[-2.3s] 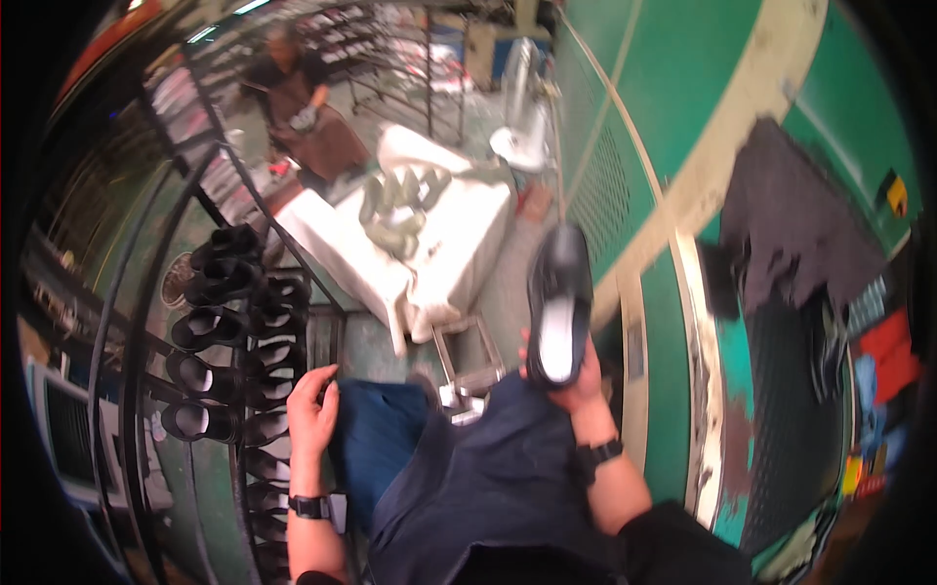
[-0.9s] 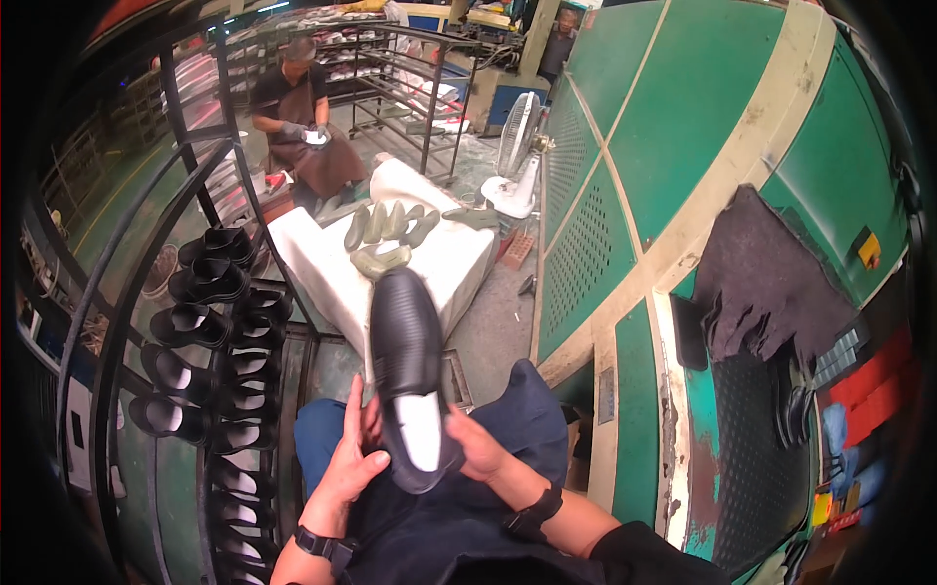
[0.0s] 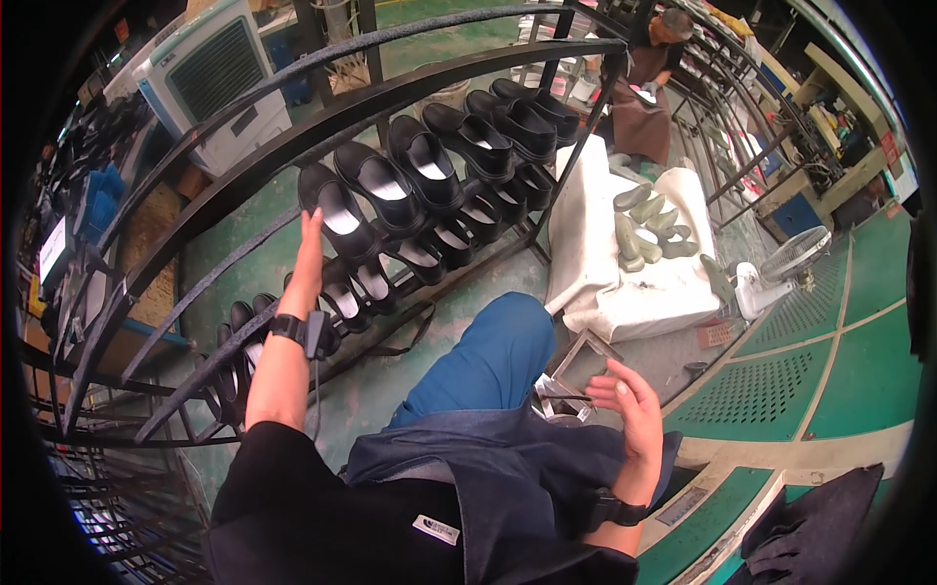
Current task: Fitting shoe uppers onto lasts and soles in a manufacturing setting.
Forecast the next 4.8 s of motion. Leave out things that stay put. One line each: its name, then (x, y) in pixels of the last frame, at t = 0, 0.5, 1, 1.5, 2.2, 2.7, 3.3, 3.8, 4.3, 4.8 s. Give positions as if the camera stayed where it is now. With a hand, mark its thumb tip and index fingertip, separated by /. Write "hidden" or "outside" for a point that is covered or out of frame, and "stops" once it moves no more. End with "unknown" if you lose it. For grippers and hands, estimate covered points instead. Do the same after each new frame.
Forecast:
black slip-on shoe: hidden hidden hidden outside outside (784, 468) (558, 436) (561, 428) (576, 433) (577, 414)
left hand: (328, 217)/(302, 212) (562, 334)/(564, 330) (558, 318)/(551, 312) (587, 404)/(587, 400) (629, 475)/(641, 469) (659, 559)/(717, 506) (558, 405)/(563, 411) (606, 381)/(603, 393) (618, 386)/(624, 396) (564, 393)/(583, 423)
right hand: (617, 383)/(608, 363) (702, 404)/(700, 382) outside outside outside outside/(778, 536) (622, 407)/(608, 399) (607, 396)/(593, 388) (642, 405)/(614, 395) (640, 399)/(626, 379)

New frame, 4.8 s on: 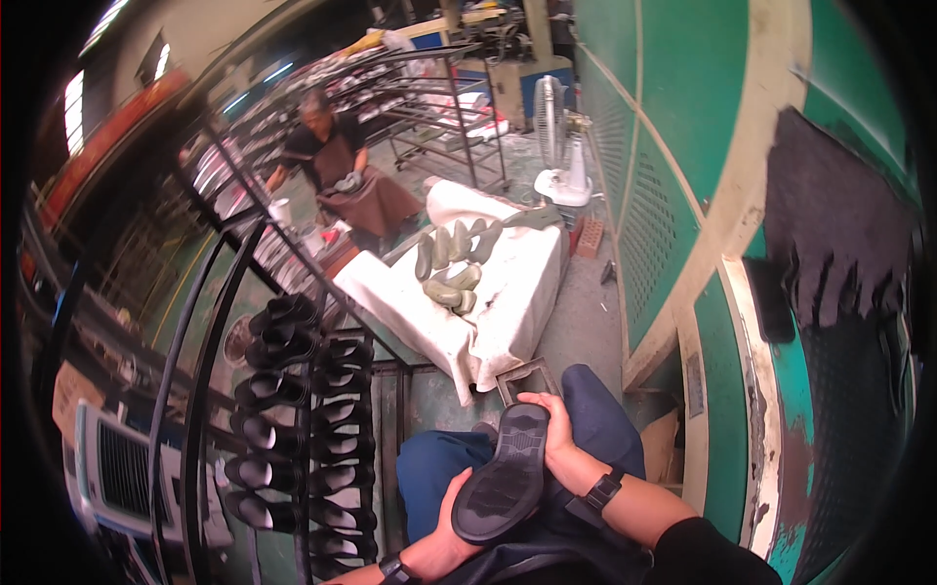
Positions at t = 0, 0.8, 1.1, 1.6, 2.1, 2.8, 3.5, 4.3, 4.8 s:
black slip-on shoe: (502, 474) (419, 479) (364, 456) (402, 465) (408, 505) outside hidden hidden (266, 549)
olive green shoe last: hidden (526, 441) (511, 449) (482, 221) stops
left hand: (476, 473)/(518, 469) (376, 541)/(437, 470) (368, 495)/(378, 449) (400, 500)/(398, 459) (403, 534)/(328, 490) (339, 566)/(320, 565) (291, 545)/(248, 538) (432, 463)/(438, 446) (547, 470)/(556, 455)
right hand: (547, 394)/(522, 396) (548, 424)/(533, 438) (518, 458)/(500, 472) (463, 307)/(457, 312) (455, 441)/(431, 467) (436, 491)/(428, 493) (585, 347)/(569, 340) (895, 371)/(903, 377) unknown

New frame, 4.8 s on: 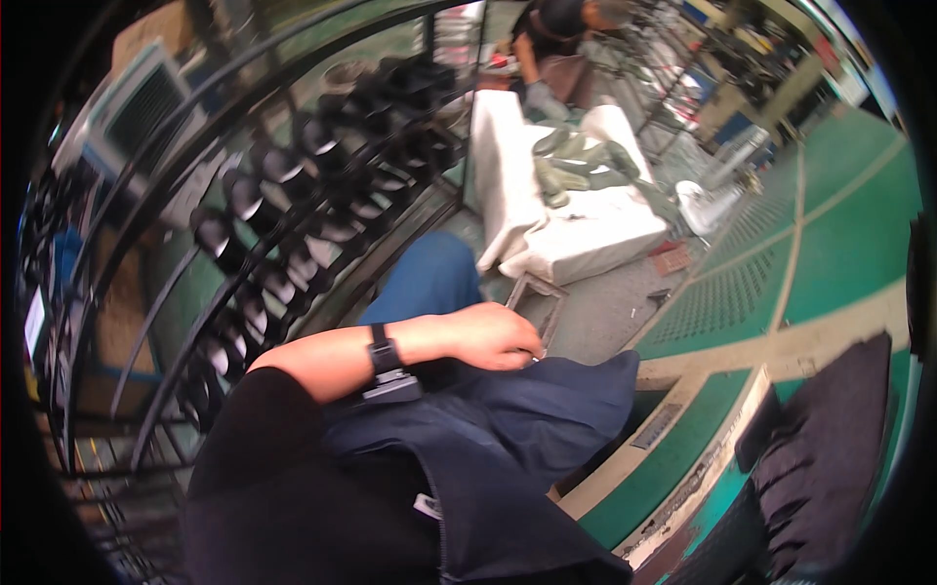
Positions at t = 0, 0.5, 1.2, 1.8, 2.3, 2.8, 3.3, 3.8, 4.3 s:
black slip-on shoe: (750, 580) (774, 575) (478, 373) (479, 368) (466, 358) (463, 358) (478, 350) stops
left hand: (521, 360)/(536, 355) (613, 470)/(695, 402) (512, 304)/(513, 312) (529, 321)/(531, 330) (528, 299)/(536, 320) (520, 318)/(534, 333) (458, 327)/(482, 370) (448, 331)/(477, 370) (445, 332)/(476, 361)
right hand: outside outside (554, 332)/(543, 334) (559, 335)/(541, 332) (522, 315)/(509, 312) (513, 320)/(506, 312) (559, 298)/(529, 287) (541, 290)/(519, 285) (559, 293)/(538, 286)

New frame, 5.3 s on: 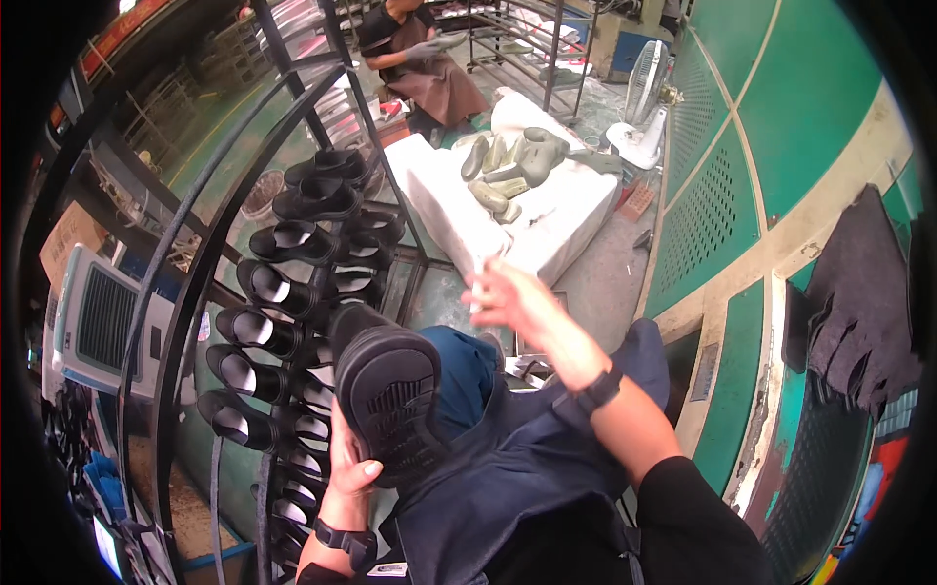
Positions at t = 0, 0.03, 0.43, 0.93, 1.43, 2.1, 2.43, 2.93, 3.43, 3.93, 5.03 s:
black slip-on shoe: (387, 395) (382, 394) (396, 446) (220, 471) hidden hidden hidden hidden (235, 454) stops
black slip-on shoe: hidden hidden hidden hidden hidden (840, 419) (836, 391) (811, 484) (613, 427) (531, 412) (541, 393)
olive green shoe last: hidden hidden hidden hidden hidden hidden hidden (848, 448) (622, 367) hidden hidden
left hand: (380, 466)/(355, 377) (381, 470)/(343, 375) (396, 428)/(395, 427) (251, 482)/(239, 476) (531, 556)/(600, 541) (694, 573)/(727, 559) (744, 547)/(784, 543) (576, 388)/(611, 371) (598, 424)/(604, 371) (516, 387)/(513, 371) (507, 368)/(530, 369)
right hand: (505, 258)/(481, 268) (490, 276)/(461, 288) (410, 420)/(393, 415) (435, 368)/(419, 374) (582, 279)/(558, 282) (849, 323)/(855, 325) (857, 324)/(864, 316) (835, 457)/(844, 458) (712, 355)/(685, 342) (576, 343)/(561, 347) (598, 303)/(566, 302)

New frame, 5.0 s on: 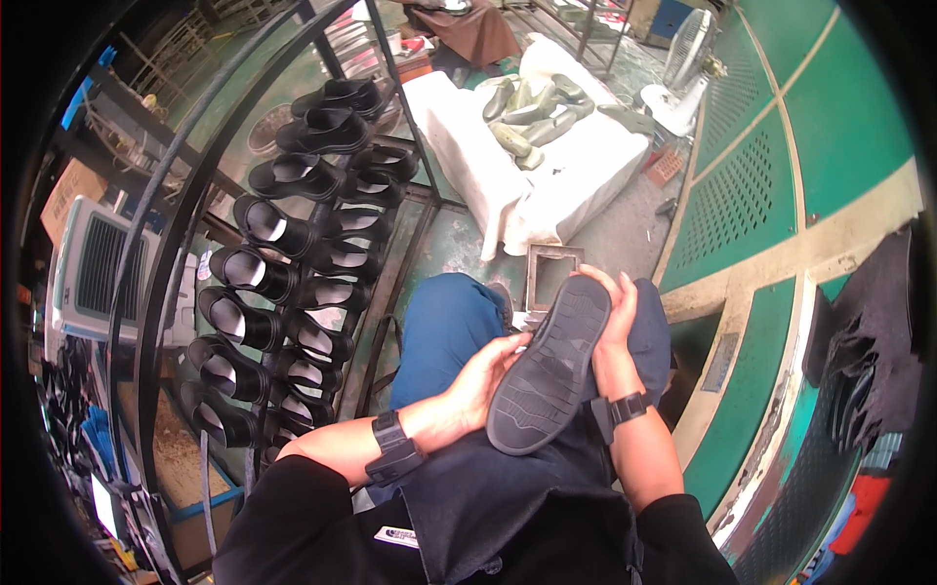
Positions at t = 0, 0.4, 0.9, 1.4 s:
black slip-on shoe: (549, 366) (544, 375) (539, 392) (394, 294)
left hand: (515, 336)/(539, 339) (528, 377)/(525, 357) (522, 406)/(536, 364) (363, 357)/(423, 299)
right hand: (619, 275)/(584, 269) (606, 291)/(580, 285) (583, 290)/(567, 287) (581, 317)/(549, 319)

